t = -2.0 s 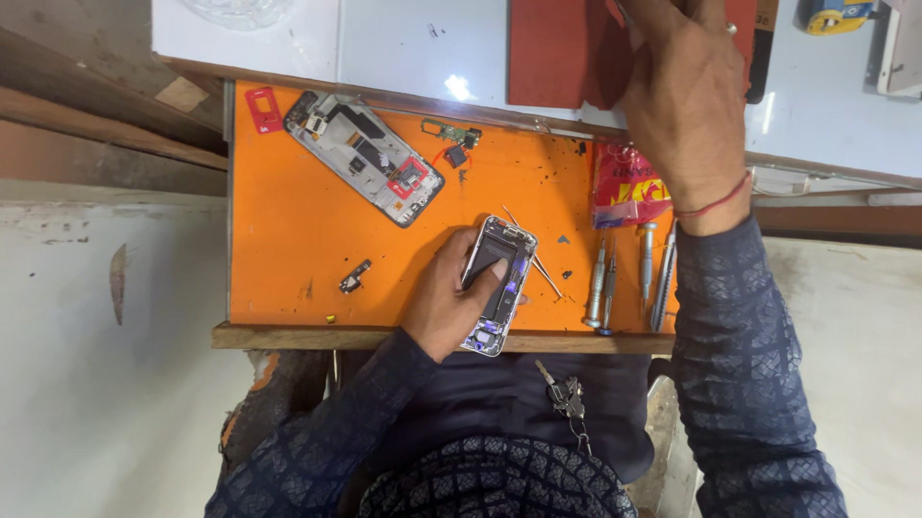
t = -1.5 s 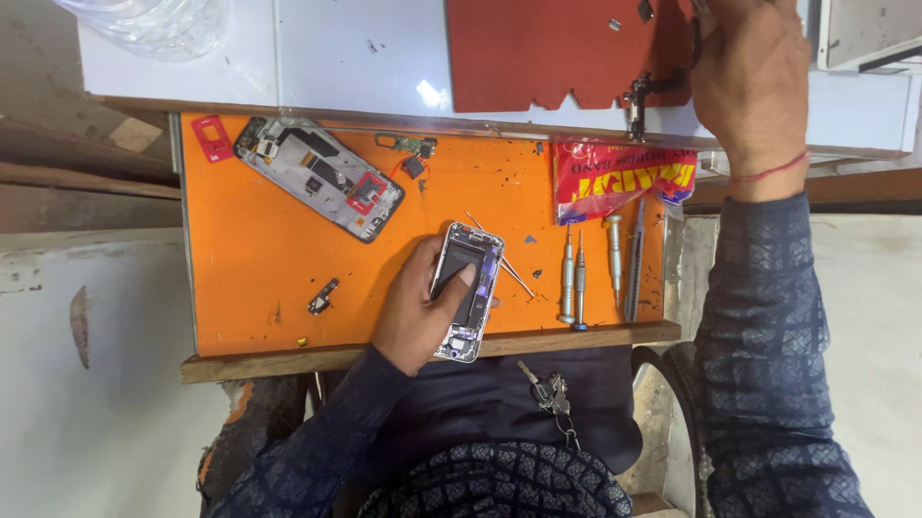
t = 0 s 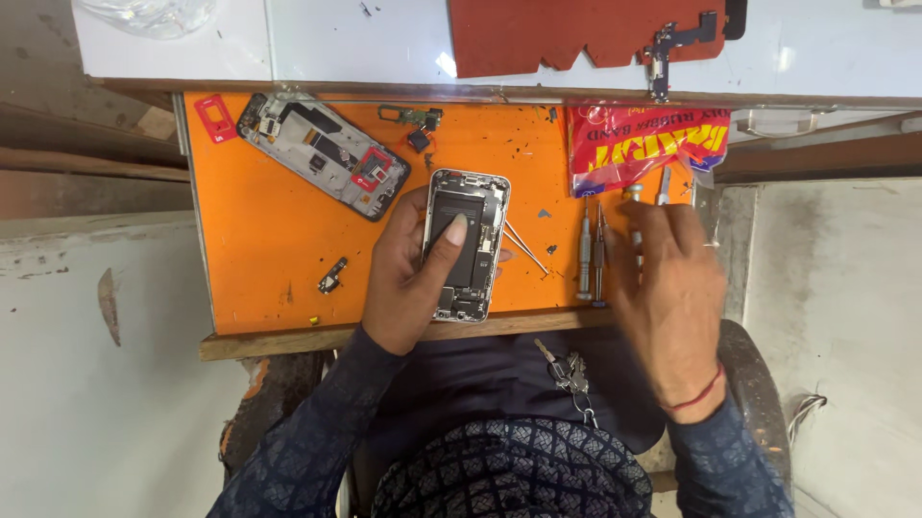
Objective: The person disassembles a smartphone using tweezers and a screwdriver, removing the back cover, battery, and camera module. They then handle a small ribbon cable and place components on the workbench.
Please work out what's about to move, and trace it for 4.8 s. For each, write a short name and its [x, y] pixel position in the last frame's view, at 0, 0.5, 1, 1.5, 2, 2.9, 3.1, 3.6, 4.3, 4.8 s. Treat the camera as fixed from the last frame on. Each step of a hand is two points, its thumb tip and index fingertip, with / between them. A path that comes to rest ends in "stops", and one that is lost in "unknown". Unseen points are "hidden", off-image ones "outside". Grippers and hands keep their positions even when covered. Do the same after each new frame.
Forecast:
open smartphone body with black battery: [464, 246] [482, 265] [507, 290] [509, 301] [507, 310] [507, 311] [502, 303] stops
perforated metal tweezers: [519, 243] [601, 233] [729, 218] [620, 209] [612, 221] [615, 223] [614, 253] [577, 298] [582, 288] [544, 278]
left hand: [457, 228]/[459, 197] [465, 237]/[484, 206] [501, 270]/[524, 237] [509, 279]/[534, 242] [507, 279]/[541, 248] [512, 284]/[539, 252] [502, 278]/[522, 220] [495, 267]/[507, 206] stops
right hand: [619, 237]/[628, 213] [557, 241]/[562, 236] [742, 207]/[717, 216] [587, 225]/[614, 200] [581, 238]/[604, 213] [576, 242]/[596, 217] [576, 263]/[577, 236] [549, 288]/[557, 265] [552, 280]/[559, 259] [531, 295]/[527, 272]

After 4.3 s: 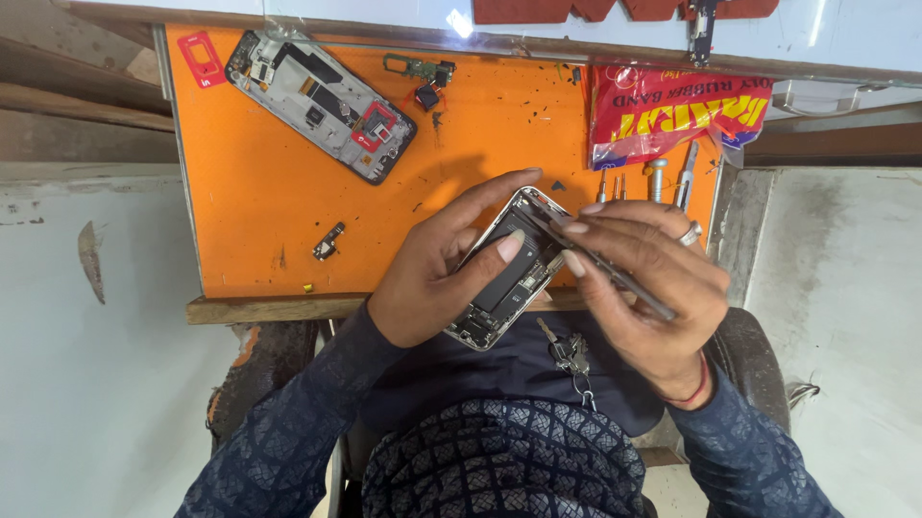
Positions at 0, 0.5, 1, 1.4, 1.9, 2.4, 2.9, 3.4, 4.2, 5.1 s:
open smartphone body with black battery: [509, 269] [507, 270] [507, 264] [516, 264] [520, 259] [529, 243] [528, 239] [526, 238] [526, 240] [535, 285]
perforated metal tweezers: [602, 266] [559, 253] [543, 235] [533, 240] [535, 242] [527, 248] [521, 247] [514, 255] [512, 259] [696, 178]
left hand: [513, 244]/[528, 177] [511, 242]/[525, 176] [505, 242]/[512, 172] [503, 236]/[504, 172] [505, 238]/[504, 165] [501, 246]/[494, 170] [497, 246]/[495, 174] [499, 249]/[486, 176] [496, 245]/[487, 179] [536, 296]/[545, 209]
right hand: [568, 255]/[577, 232] [542, 270]/[540, 246] [540, 268]/[537, 235] [526, 272]/[522, 240] [532, 268]/[530, 237] [511, 288]/[512, 250] [512, 287]/[510, 253] [507, 288]/[501, 257] [497, 281]/[497, 255] [683, 192]/[675, 164]

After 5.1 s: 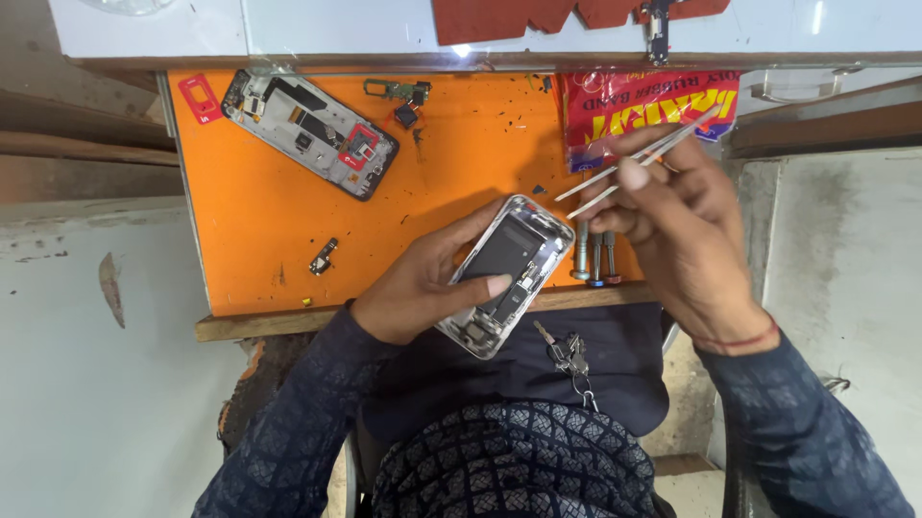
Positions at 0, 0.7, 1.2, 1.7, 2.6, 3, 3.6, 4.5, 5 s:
open smartphone body with black battery: [506, 276] [479, 179] [449, 159] [453, 166] [480, 177] stops
perforated metal tweezers: [637, 161] [645, 162] [631, 195] [645, 204] [615, 203] [616, 184] [611, 198] [616, 187] [617, 190]
left hand: [505, 286]/[511, 205] [470, 171]/[447, 144] [479, 189]/[425, 111] [484, 206]/[419, 115] [501, 222]/[469, 148] [502, 219]/[471, 149] [496, 218]/[456, 137] stops
right hand: [626, 175]/[618, 150] [608, 183]/[609, 157] [601, 198]/[611, 177] [590, 201]/[598, 188] [587, 199]/[577, 198] [581, 204]/[576, 195] [576, 218]/[569, 204] stops

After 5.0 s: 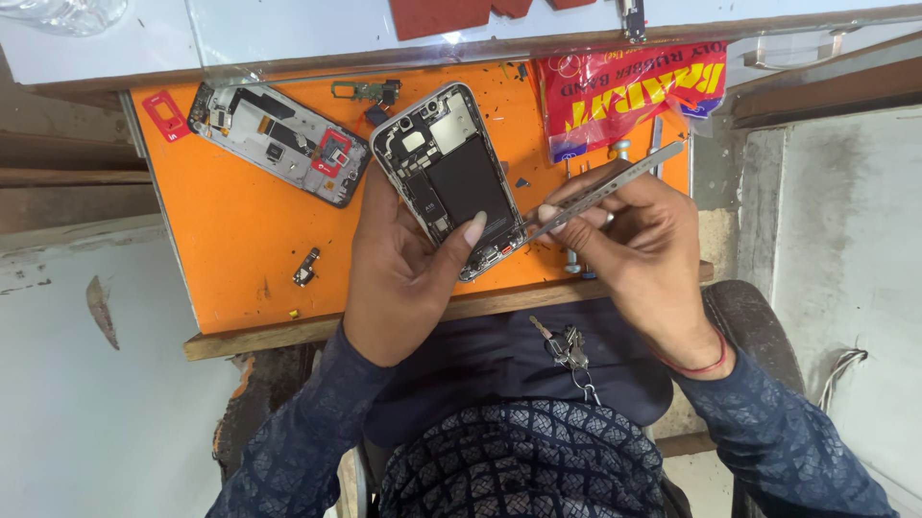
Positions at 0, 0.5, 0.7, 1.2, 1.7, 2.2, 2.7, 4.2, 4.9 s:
perforated metal tweezers: [604, 190] [603, 207] [602, 202] [602, 212] [602, 205] [597, 208] [596, 214] [591, 211] [586, 216]
left hand: [476, 225]/[430, 140] [473, 226]/[420, 132] [472, 224]/[424, 135] [469, 223]/[413, 128] [469, 226]/[412, 128] [470, 227]/[416, 131] [468, 225]/[413, 128] [467, 229]/[434, 150] [468, 229]/[433, 147]
right hand: [555, 220]/[555, 202] [555, 225]/[558, 208] [553, 222]/[554, 208] [552, 228]/[553, 208] [554, 226]/[557, 206] [550, 226]/[551, 208] [547, 229]/[548, 212] [544, 232]/[545, 218] [541, 234]/[542, 221]

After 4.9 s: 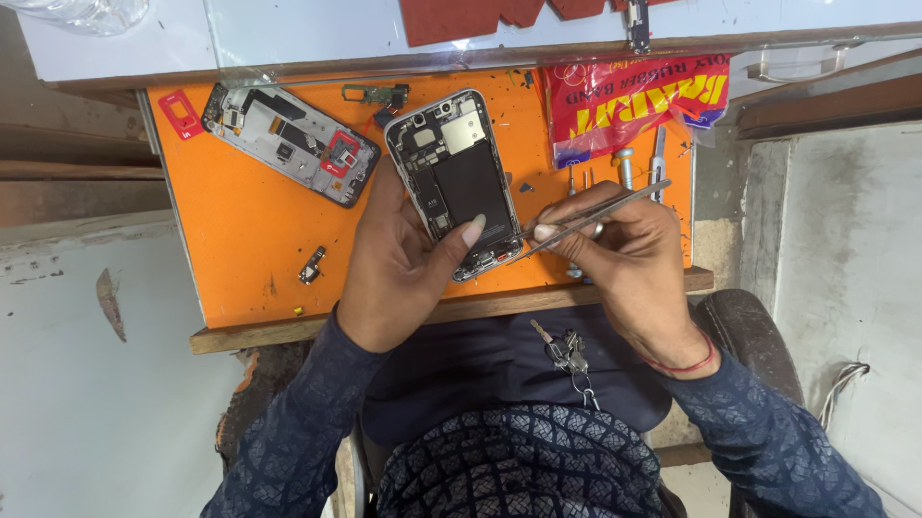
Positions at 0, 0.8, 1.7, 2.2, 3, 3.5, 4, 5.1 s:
open smartphone body with black battery: [452, 184] [457, 186] [457, 187] [466, 193] [467, 188] [470, 191] [464, 191] [442, 187]
perforated metal tweezers: [592, 220] [590, 220] [588, 217] [584, 218] [589, 210] [584, 215] [578, 211] [594, 201]
left hand: [477, 230]/[445, 149] [477, 227]/[449, 154] [478, 232]/[453, 160] [482, 238]/[461, 163] [488, 240]/[463, 173] [489, 242]/[468, 175] [403, 173]/[473, 145] [373, 171]/[469, 148]

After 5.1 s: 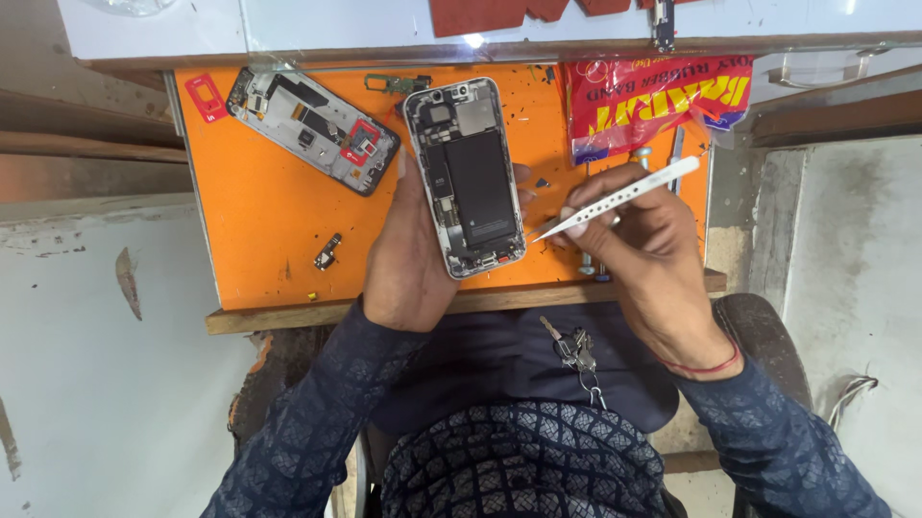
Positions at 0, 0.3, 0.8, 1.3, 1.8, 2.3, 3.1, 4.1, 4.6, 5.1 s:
open smartphone body with black battery: [464, 178] [450, 168] [451, 173] [452, 175] [452, 174] [451, 175] [453, 175] [455, 175] [444, 165] [470, 165]
perforated metal tweezers: [617, 199] [602, 232] [583, 282] [571, 299] [559, 330] [563, 317] [583, 301] [574, 320] [612, 254] [541, 239]
left hand: [397, 158]/[492, 140] [379, 158]/[472, 131] [378, 164]/[473, 136] [381, 165]/[472, 139] [379, 164]/[473, 141] [380, 163]/[475, 144] [381, 165]/[480, 144] [384, 165]/[480, 145] [374, 155]/[472, 134] [486, 205]/[416, 95]
right hand: [571, 232]/[579, 212] [552, 250]/[569, 217] [537, 283]/[550, 257] [526, 293]/[532, 270] [521, 310]/[514, 286] [520, 299]/[522, 278] [533, 289]/[538, 266] [521, 304]/[523, 285] [583, 241]/[587, 235] [593, 198]/[606, 196]

